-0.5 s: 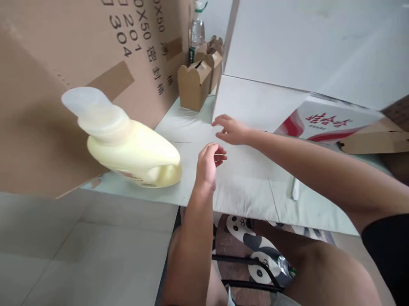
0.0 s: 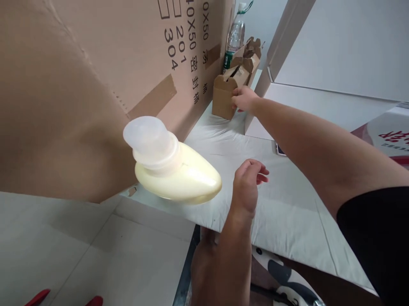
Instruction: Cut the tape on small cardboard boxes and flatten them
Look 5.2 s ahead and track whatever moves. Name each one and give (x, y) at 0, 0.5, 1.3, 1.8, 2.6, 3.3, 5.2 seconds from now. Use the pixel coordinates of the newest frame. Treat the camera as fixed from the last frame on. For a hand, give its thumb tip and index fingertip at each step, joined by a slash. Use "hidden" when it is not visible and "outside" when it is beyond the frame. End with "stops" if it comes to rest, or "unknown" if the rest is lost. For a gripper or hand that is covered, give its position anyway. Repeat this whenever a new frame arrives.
small brown taped cardboard box: (228, 94) (248, 122) (374, 222) (363, 209) (350, 209) (335, 204) (385, 211)
left hand: (260, 164)/(263, 173) (287, 175)/(294, 185) unknown
right hand: (231, 101)/(230, 98) (277, 133)/(269, 133) (402, 278)/outside outside/(397, 235) (396, 242)/outside (405, 247)/(380, 223) outside/(389, 223)

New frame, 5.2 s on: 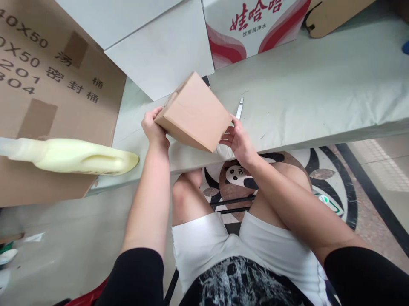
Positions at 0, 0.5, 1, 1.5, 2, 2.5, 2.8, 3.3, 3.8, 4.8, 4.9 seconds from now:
small brown taped cardboard box: (194, 113) (213, 110) (199, 125) (206, 123) (214, 127) (216, 126) (219, 125) stops
white utility knife: (240, 109) (240, 109) (240, 109) (238, 119) (243, 77) (243, 108) (251, 105) stops
right hand: (235, 125)/(220, 117) (235, 121)/(230, 97) (227, 122)/(224, 119) (239, 129)/(238, 121) (217, 90)/(222, 71) (215, 105)/(216, 94) (221, 97)/(221, 103) (221, 103)/(223, 103) (218, 106)/(219, 106) (218, 107)/(219, 110) (217, 106)/(219, 109)

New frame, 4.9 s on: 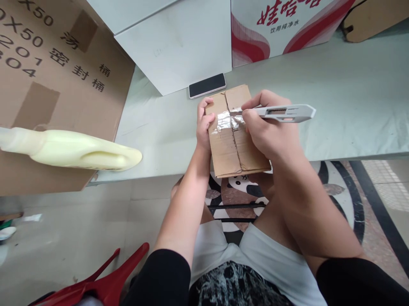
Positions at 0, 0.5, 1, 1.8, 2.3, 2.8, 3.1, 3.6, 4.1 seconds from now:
white utility knife: (277, 113) (280, 119) (285, 121) (297, 115) (330, 117) (279, 119) (291, 120) (283, 124) (266, 136)
left hand: (210, 111)/(211, 102) (211, 111)/(210, 102) (210, 109)/(211, 102) (209, 111)/(210, 102) (208, 109)/(210, 102) (216, 106)/(211, 101) (238, 93)/(229, 93) (240, 98)/(230, 98) (240, 99)/(231, 100)
right hand: (241, 113)/(244, 117) (246, 119)/(250, 123) (247, 122)/(254, 127) (246, 115)/(243, 125) (272, 114)/(271, 118) (246, 109)/(243, 106) (253, 113)/(248, 114) (251, 118)/(249, 118) (242, 126)/(240, 124)

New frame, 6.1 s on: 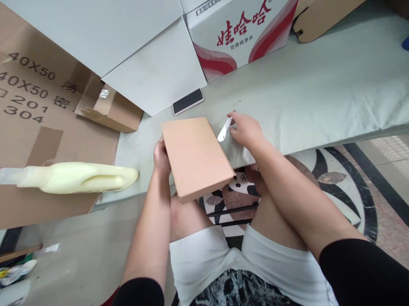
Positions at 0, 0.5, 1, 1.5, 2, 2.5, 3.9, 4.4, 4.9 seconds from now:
small brown taped cardboard box: hidden (191, 165) (188, 165) (194, 148) (184, 144) (182, 142) (186, 180) (191, 184) (196, 187)
white utility knife: (224, 129) (227, 120) stops
right hand: (235, 129)/(226, 116) (214, 145)/(223, 151) (207, 147)/(212, 136) (220, 126)/(224, 121) (207, 166)/(200, 128) (205, 172)/(195, 135) (211, 150)/(202, 147) (215, 141)/(208, 128) (207, 166)/(213, 164)

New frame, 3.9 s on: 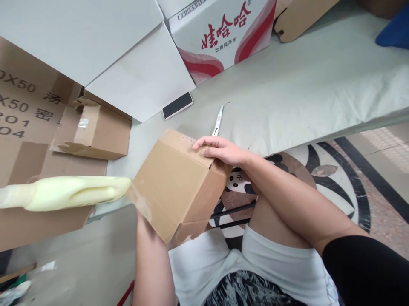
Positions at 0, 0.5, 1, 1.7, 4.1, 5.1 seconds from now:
small brown taped cardboard box: (179, 187) (184, 190) (190, 194) (149, 175) (280, 13) (280, 13)
small brown taped cardboard box: (95, 132) (95, 132) (95, 132) (95, 132) (95, 132) (47, 160)
right hand: (202, 155)/(193, 153) (205, 145)/(198, 133) (200, 171)/(205, 169) (200, 143)/(199, 149) (268, 39)/(276, 37) (81, 159)/(82, 160)

